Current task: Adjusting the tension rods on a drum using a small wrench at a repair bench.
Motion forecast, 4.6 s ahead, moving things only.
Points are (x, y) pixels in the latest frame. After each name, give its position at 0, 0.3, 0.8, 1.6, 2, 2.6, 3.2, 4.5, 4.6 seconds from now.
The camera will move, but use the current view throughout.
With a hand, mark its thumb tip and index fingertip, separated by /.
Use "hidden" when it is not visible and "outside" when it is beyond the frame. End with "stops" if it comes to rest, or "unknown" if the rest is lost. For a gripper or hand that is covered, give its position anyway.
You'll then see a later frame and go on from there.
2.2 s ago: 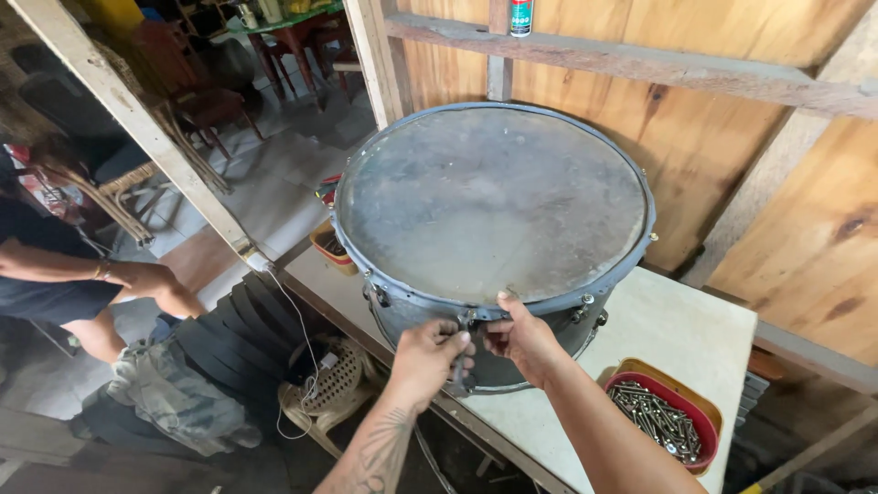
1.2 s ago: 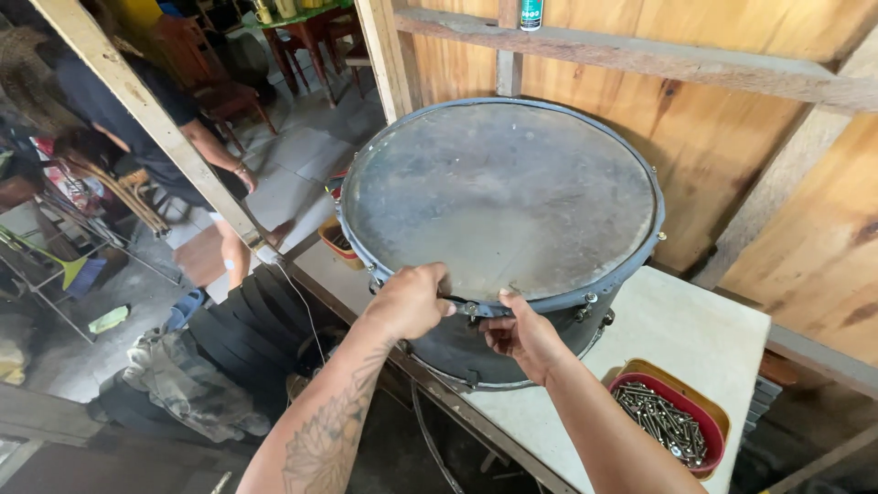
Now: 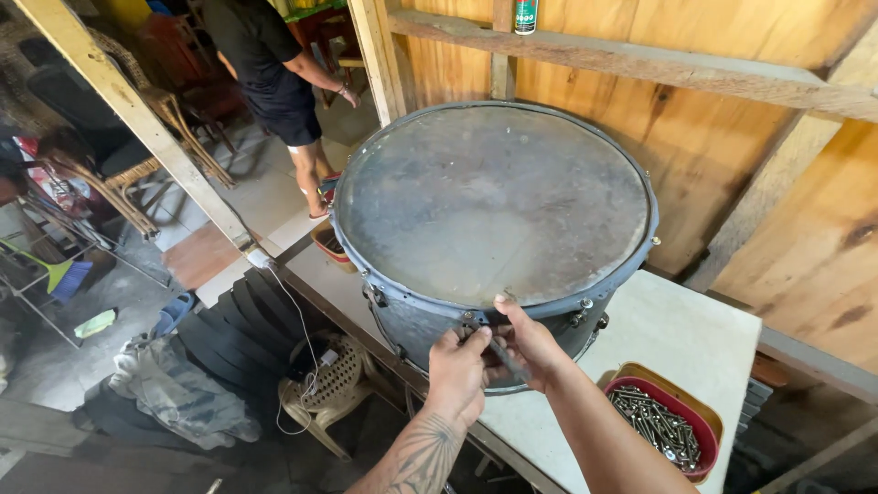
small open-ended wrench: (497, 350) (438, 304) (442, 313) (442, 292) (470, 363) (500, 344) (436, 306) (344, 285) (345, 286)
left hand: (485, 329)/(486, 332) (448, 340)/(440, 328) (442, 321)/(441, 309) (435, 301)/(429, 301) (468, 346)/(472, 348) (483, 327)/(487, 329) (443, 335)/(434, 321) (373, 276)/(371, 296) (374, 279)/(373, 299)
right hand: (498, 298)/(500, 336) (498, 294)/(471, 330) (501, 297)/(471, 332) (499, 297)/(472, 337) (497, 297)/(479, 334) (496, 298)/(502, 334) (495, 293)/(469, 331) (521, 341)/(545, 344) (525, 348)/(548, 333)

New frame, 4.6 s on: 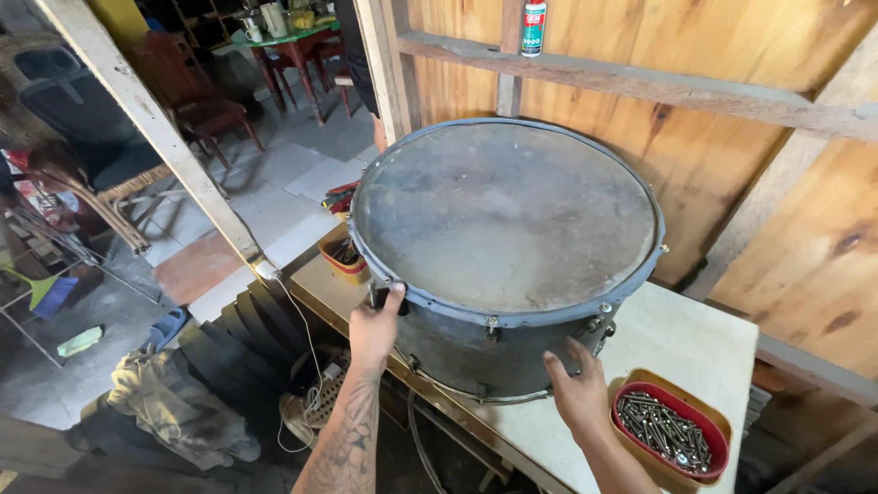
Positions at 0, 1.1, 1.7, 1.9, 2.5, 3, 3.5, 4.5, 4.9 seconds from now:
small open-ended wrench: (372, 292) (431, 368) (425, 336) (427, 335) (466, 347) (468, 346) (469, 353) (474, 378) (479, 375)
left hand: (401, 285)/(399, 305) (447, 360)/(450, 375) (439, 328)/(448, 343) (438, 329)/(451, 354) (484, 340)/(469, 344) (483, 335)/(475, 344) (484, 339)/(474, 347) (478, 349)/(485, 362) (486, 349)/(483, 352)
right hand: (549, 351)/(568, 338) (546, 368)/(562, 360) (498, 296)/(479, 336) (492, 299)/(480, 334) (503, 311)/(493, 348) stops

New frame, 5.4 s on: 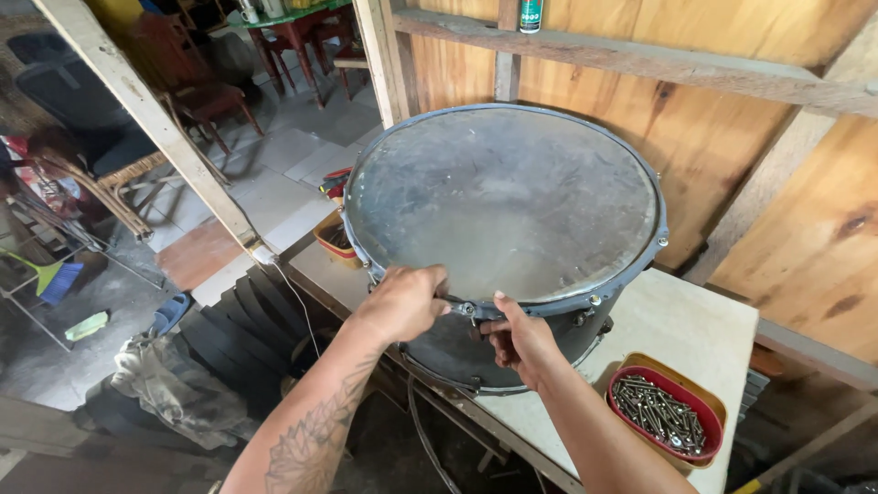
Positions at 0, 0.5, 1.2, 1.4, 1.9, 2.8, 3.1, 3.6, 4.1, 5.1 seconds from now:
small open-ended wrench: (446, 298) (432, 294) (488, 341) (502, 343) (490, 341) (451, 321) (457, 326) (444, 300) (421, 258) (484, 356)
left hand: (445, 321)/(440, 311) (428, 304)/(429, 302) (489, 330)/(489, 333) (491, 326)/(494, 327) (488, 328)/(484, 332) (452, 332)/(448, 331) (465, 344)/(460, 338) (439, 312)/(438, 308) (424, 267)/(416, 271) (483, 337)/(479, 339)
right hand: (497, 296)/(484, 329) (498, 296)/(485, 329) (496, 295)/(500, 333) (496, 295)/(502, 333) (497, 296)/(498, 330) (494, 296)/(481, 329) (495, 295)/(480, 330) (497, 299)/(478, 330) (492, 337)/(479, 346) (480, 337)/(451, 332)

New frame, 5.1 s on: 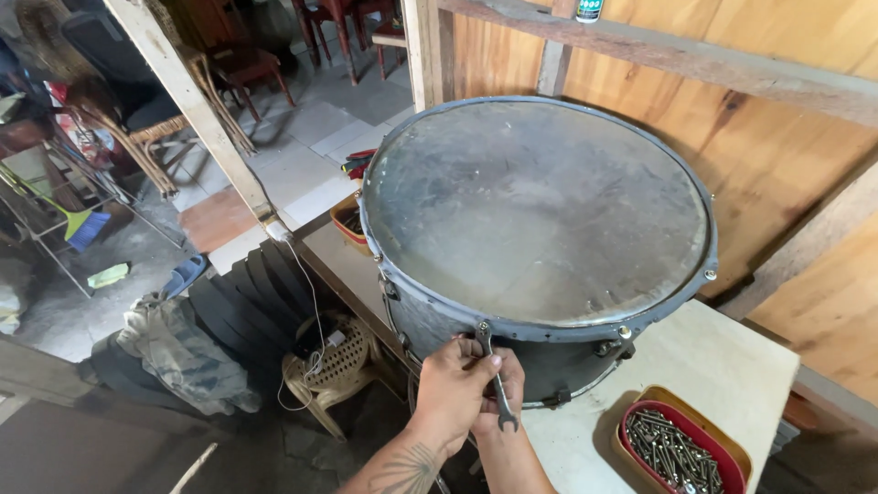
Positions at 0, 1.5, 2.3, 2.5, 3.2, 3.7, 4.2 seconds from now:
small open-ended wrench: (497, 379) (509, 393) (469, 352) (466, 344) (432, 356) (462, 360) (520, 393)
left hand: (498, 357)/(493, 359) (505, 360)/(500, 368) (470, 364)/(465, 351) (451, 354)/(463, 340) (443, 360)/(439, 354) (470, 366)/(467, 364) (507, 359)/(512, 365)
right hand: (493, 351)/(463, 341) (496, 361)/(478, 360) (494, 362)/(476, 346) (494, 362)/(478, 354) (518, 382)/(499, 376) (523, 349)/(506, 372) (551, 326)/(525, 371)

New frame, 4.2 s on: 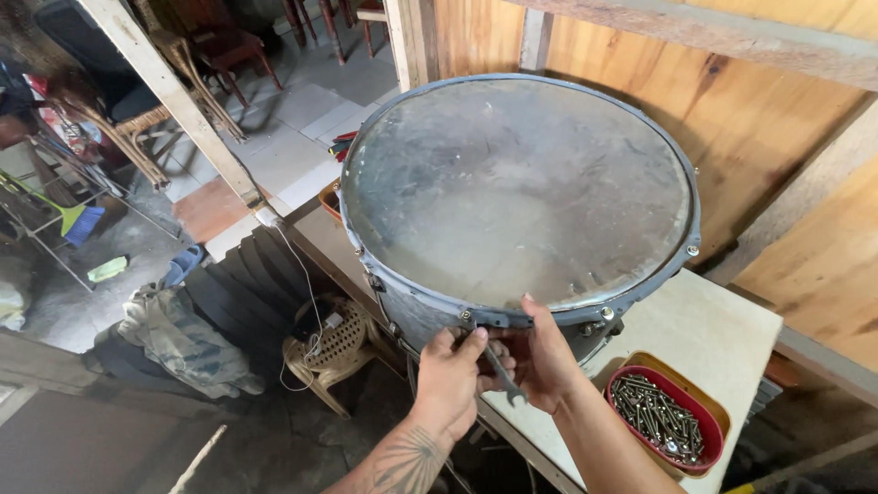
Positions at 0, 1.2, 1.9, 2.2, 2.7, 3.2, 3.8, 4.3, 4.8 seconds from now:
small open-ended wrench: (495, 361) (445, 326) (449, 332) (483, 365) (447, 306) (432, 325) (446, 363) (474, 357) (441, 335)
left hand: (483, 329)/(488, 335) (446, 333)/(444, 320) (455, 337)/(450, 327) (483, 342)/(468, 340) (429, 308)/(447, 303) (446, 333)/(443, 326) (457, 343)/(453, 353) (483, 334)/(498, 349) (462, 333)/(455, 329)
right hand: (525, 296)/(500, 340) (523, 301)/(480, 332) (522, 301)/(480, 333) (522, 301)/(500, 336) (522, 300)/(478, 333) (521, 301)/(476, 332) (520, 301)/(478, 335) (519, 297)/(499, 353) (521, 297)/(483, 332)

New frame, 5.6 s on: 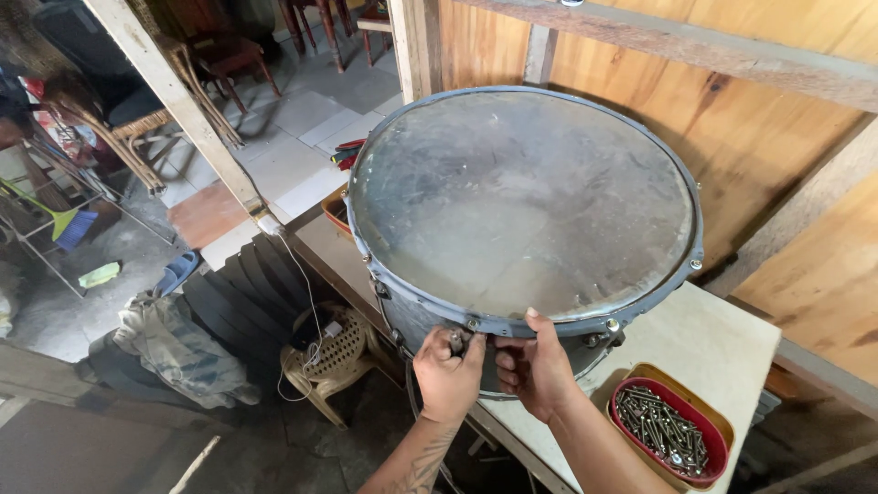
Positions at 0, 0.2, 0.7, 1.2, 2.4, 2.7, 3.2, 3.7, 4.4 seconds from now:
small open-ended wrench: (457, 343) (457, 344) (446, 342) (423, 351) (457, 339) (457, 339) (470, 273) (461, 272) (461, 272)
left hand: (476, 335)/(465, 344) (477, 335)/(465, 346) (451, 343)/(459, 337) (447, 349)/(448, 345) (475, 336)/(467, 349) (474, 336)/(468, 347) (462, 296)/(465, 272) (472, 342)/(460, 339) (473, 337)/(467, 340)
right hand: (532, 311)/(506, 349) (532, 310)/(508, 351) (538, 320)/(496, 348) (497, 354)/(486, 351) (490, 367)/(480, 357) (491, 365)/(480, 358) (485, 366)/(479, 343) (487, 372)/(478, 358) (487, 375)/(486, 343)

